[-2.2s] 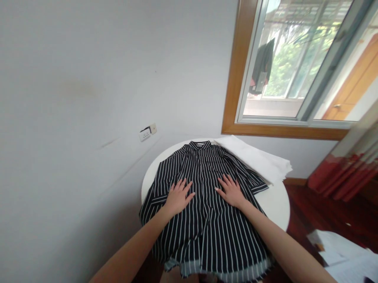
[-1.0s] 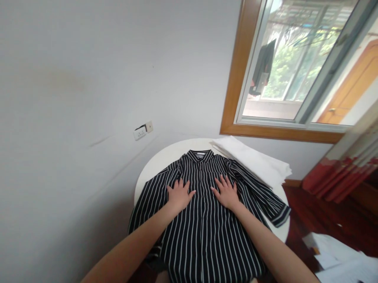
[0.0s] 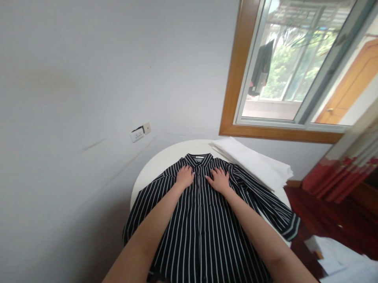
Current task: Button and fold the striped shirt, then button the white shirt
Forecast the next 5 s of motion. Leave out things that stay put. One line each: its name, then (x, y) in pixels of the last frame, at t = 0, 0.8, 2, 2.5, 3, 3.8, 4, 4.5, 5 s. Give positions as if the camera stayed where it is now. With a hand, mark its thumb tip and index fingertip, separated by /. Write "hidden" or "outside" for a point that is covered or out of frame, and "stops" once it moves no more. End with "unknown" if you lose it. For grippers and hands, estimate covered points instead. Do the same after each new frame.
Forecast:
black and white striped shirt: (200, 217) (199, 211) (199, 219) (196, 221) (197, 224) (197, 232) (198, 231) (197, 224) (196, 219)
left hand: (194, 172)/(192, 168) (190, 167)/(186, 162) (191, 187)/(190, 179) (184, 195)/(184, 185) (167, 211)/(168, 198) (185, 191)/(185, 184) (193, 189)/(193, 185) (174, 174)/(179, 175) (166, 159)/(164, 160)
right hand: (207, 177)/(211, 170) (204, 168)/(208, 163) (203, 184)/(207, 175) unknown

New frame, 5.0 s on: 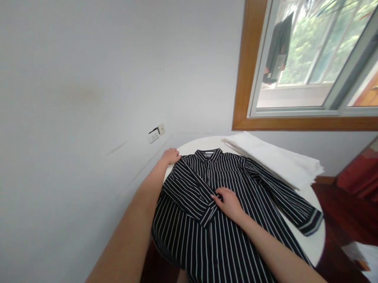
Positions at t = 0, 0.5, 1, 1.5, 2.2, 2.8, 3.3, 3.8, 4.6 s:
black and white striped shirt: (211, 214) (211, 213) (212, 219) (212, 222) (212, 220) (212, 214) (214, 212) stops
left hand: (180, 156)/(179, 157) (178, 160)/(173, 162) (172, 170)/(168, 173) (178, 175)/(178, 169) (212, 176)/(209, 168) (213, 179)/(211, 171) (217, 181)/(216, 174) stops
right hand: (213, 195)/(215, 196) (218, 191)/(217, 186) (218, 190)/(218, 186) (217, 192)/(216, 186) (214, 196)/(216, 184) (229, 184)/(233, 176) (252, 160)/(250, 161) (249, 157)/(248, 158) (257, 172)/(261, 171)

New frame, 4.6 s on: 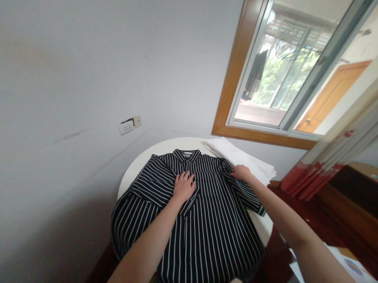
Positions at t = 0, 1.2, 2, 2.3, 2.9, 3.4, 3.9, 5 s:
left hand: (194, 182)/(194, 175) (194, 181)/(193, 175) (190, 176)/(192, 174) (177, 168)/(181, 166) (186, 171)/(184, 177) (183, 179)/(182, 177) (187, 181)/(187, 177) (184, 190)/(180, 187)
right hand: (231, 174)/(234, 173) (224, 171)/(225, 172) (209, 180)/(211, 180) (200, 175)/(201, 176) (187, 183)/(185, 179) (212, 181)/(215, 173) (213, 184)/(215, 173) (200, 210)/(196, 210)

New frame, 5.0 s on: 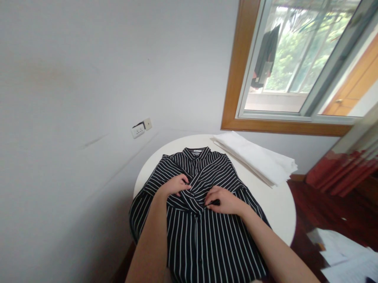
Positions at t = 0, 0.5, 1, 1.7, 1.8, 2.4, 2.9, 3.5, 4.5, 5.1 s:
black and white striped shirt: (197, 212) (198, 210) (198, 212) (198, 210) (198, 211) (199, 205) (198, 202) (198, 202) (201, 224) (200, 233)
left hand: (192, 188)/(188, 184) (204, 182)/(206, 176) (210, 186)/(209, 177) (210, 186)/(209, 177) (211, 186)/(209, 177) (175, 154)/(174, 152) (176, 156)/(173, 155) (176, 151)/(177, 150) (180, 185)/(177, 184) (168, 209)/(172, 209)
right hand: (209, 208)/(205, 208) (223, 180)/(223, 171) (225, 180)/(228, 171) (219, 164)/(223, 159) (219, 165)/(223, 159) (223, 156)/(224, 154) (220, 155)/(221, 155) (221, 149)/(219, 149) (218, 183)/(219, 184) (232, 209)/(228, 210)

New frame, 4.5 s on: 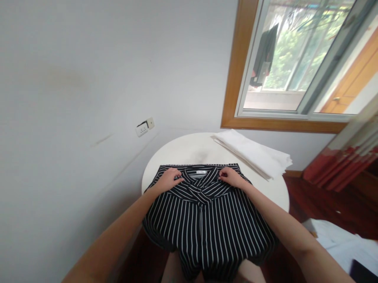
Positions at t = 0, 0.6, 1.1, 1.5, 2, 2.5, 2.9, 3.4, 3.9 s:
black and white striped shirt: (204, 212) (203, 219) (203, 220) (203, 219) (205, 212) (206, 204) (204, 198) (202, 193) (204, 194)
left hand: (184, 179)/(181, 178) (175, 199)/(178, 199) (171, 204)/(176, 203) (170, 180)/(175, 175) (179, 179)/(180, 169) unknown
right hand: (219, 177)/(220, 177) (232, 199)/(228, 199) (230, 204)/(221, 203) (235, 180)/(230, 178) (222, 179)/(225, 168) (220, 165)/(223, 158) (218, 160)/(220, 154) (216, 156)/(218, 150) (223, 160)/(216, 154)

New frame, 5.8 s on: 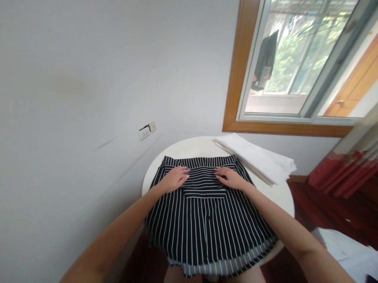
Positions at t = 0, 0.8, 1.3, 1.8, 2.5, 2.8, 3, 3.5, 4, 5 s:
black and white striped shirt: (206, 208) (206, 208) (205, 204) (206, 203) (204, 198) stops
left hand: (188, 178)/(192, 177) (178, 165)/(173, 159) (177, 163)/(173, 158) (189, 169)/(185, 162) (191, 174)/(186, 167) (194, 185)/(195, 174) (199, 205)/(202, 191) (201, 216)/(206, 200) (205, 226)/(211, 209) (156, 247)/(171, 229)
right hand: (218, 178)/(213, 175) (217, 162)/(221, 157) (219, 159)/(222, 155) (214, 164)/(213, 158) (214, 175)/(214, 167) (219, 186)/(215, 176) (220, 209)/(214, 194) (218, 227)/(209, 211) (225, 244)/(215, 224) (265, 221)/(248, 212)

